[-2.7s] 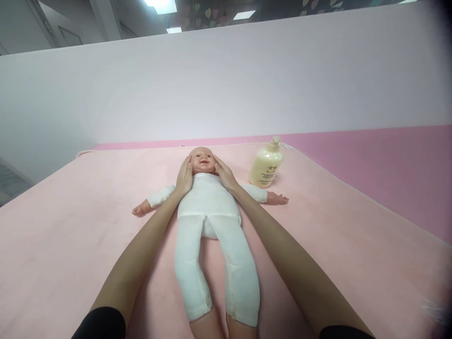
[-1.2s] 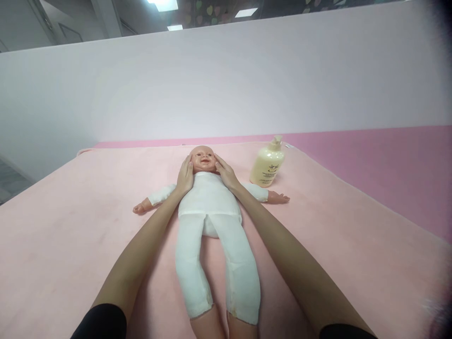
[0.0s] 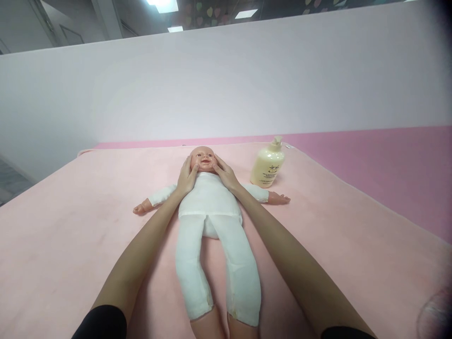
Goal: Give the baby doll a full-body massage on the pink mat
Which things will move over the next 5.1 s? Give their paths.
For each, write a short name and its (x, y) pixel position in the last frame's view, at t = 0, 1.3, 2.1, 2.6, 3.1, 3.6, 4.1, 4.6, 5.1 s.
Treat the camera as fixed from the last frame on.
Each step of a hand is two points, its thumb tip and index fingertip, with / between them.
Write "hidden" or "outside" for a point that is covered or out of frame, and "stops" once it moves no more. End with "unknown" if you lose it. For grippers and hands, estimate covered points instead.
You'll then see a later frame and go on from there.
left hand: (197, 163)/(193, 154) (197, 164)/(192, 154) (202, 167)/(193, 154) (198, 164)/(192, 154) (193, 161)/(193, 155) (197, 163)/(193, 155) (218, 144)/(224, 141) (263, 138)/(284, 143) (225, 202)/(230, 202)
right hand: (212, 163)/(213, 153) (212, 163)/(213, 153) (209, 166)/(213, 153) (212, 163)/(212, 153) (214, 162)/(213, 154) (213, 162)/(212, 155) (293, 120)/(284, 106) (284, 139)/(272, 133) (277, 128)/(265, 124)

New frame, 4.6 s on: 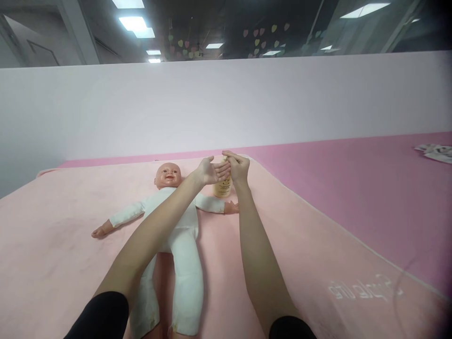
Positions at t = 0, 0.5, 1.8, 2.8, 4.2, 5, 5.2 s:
left hand: (215, 157)/(231, 161) (179, 218)/(188, 217) (154, 210)/(162, 199) (162, 207)/(166, 196) (178, 224)/(183, 209) (158, 206)/(162, 196) (151, 209)/(159, 198)
right hand: (230, 159)/(222, 153) (220, 151)/(213, 147) (159, 213)/(160, 200) (168, 211)/(166, 219) (187, 198)/(186, 195) (162, 216)/(158, 218) (157, 222)/(154, 225)

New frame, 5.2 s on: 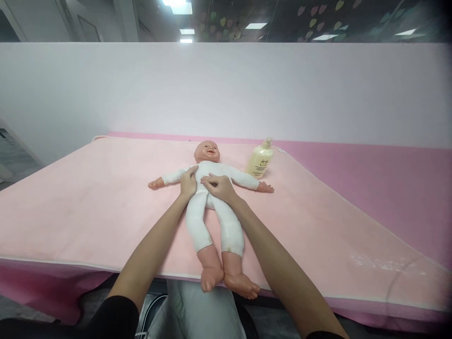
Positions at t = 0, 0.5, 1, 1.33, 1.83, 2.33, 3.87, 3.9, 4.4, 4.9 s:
left hand: (192, 174)/(199, 166) (197, 180)/(205, 180) (218, 182)/(220, 172) (208, 173)/(205, 164) (204, 171)/(200, 163) (193, 172)/(183, 165) (184, 171)/(159, 161) (184, 171)/(159, 161) (188, 172)/(194, 160) (180, 169)/(163, 157)
right hand: (203, 182)/(198, 184) (206, 174)/(208, 166) (228, 168)/(222, 169) (213, 176)/(207, 177) (207, 175)/(204, 168) (231, 173)/(238, 170) (237, 173)/(251, 174) (238, 173)/(251, 173) (231, 177)/(227, 164) (248, 174)/(266, 167)

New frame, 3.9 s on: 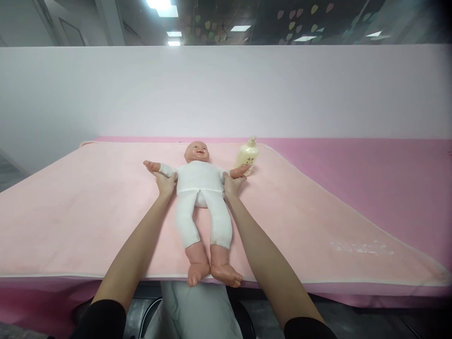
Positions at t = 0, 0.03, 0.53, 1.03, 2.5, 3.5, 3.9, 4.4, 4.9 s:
left hand: (175, 174)/(149, 165) (175, 174)/(149, 165) (179, 175)/(183, 162) (170, 172)/(153, 161) (168, 173)/(151, 161) (173, 174)/(168, 158) (174, 176)/(172, 159) (176, 175)/(181, 162) (166, 174)/(150, 162)
right hand: (226, 173)/(239, 173) (226, 173)/(240, 172) (220, 177)/(216, 165) (236, 173)/(253, 165) (240, 174)/(257, 170) (231, 174)/(238, 161) (228, 175)/(237, 165) (221, 176)/(215, 165) (241, 174)/(255, 172)

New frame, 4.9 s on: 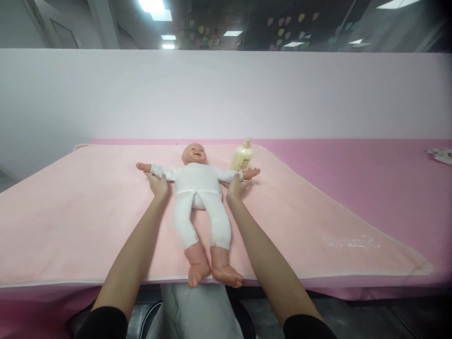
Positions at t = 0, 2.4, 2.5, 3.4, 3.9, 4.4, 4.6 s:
left hand: (163, 176)/(147, 164) (168, 179)/(169, 171) (178, 181)/(181, 178) stops
right hand: (237, 175)/(250, 172) (228, 177)/(227, 171) (219, 180)/(215, 176) stops

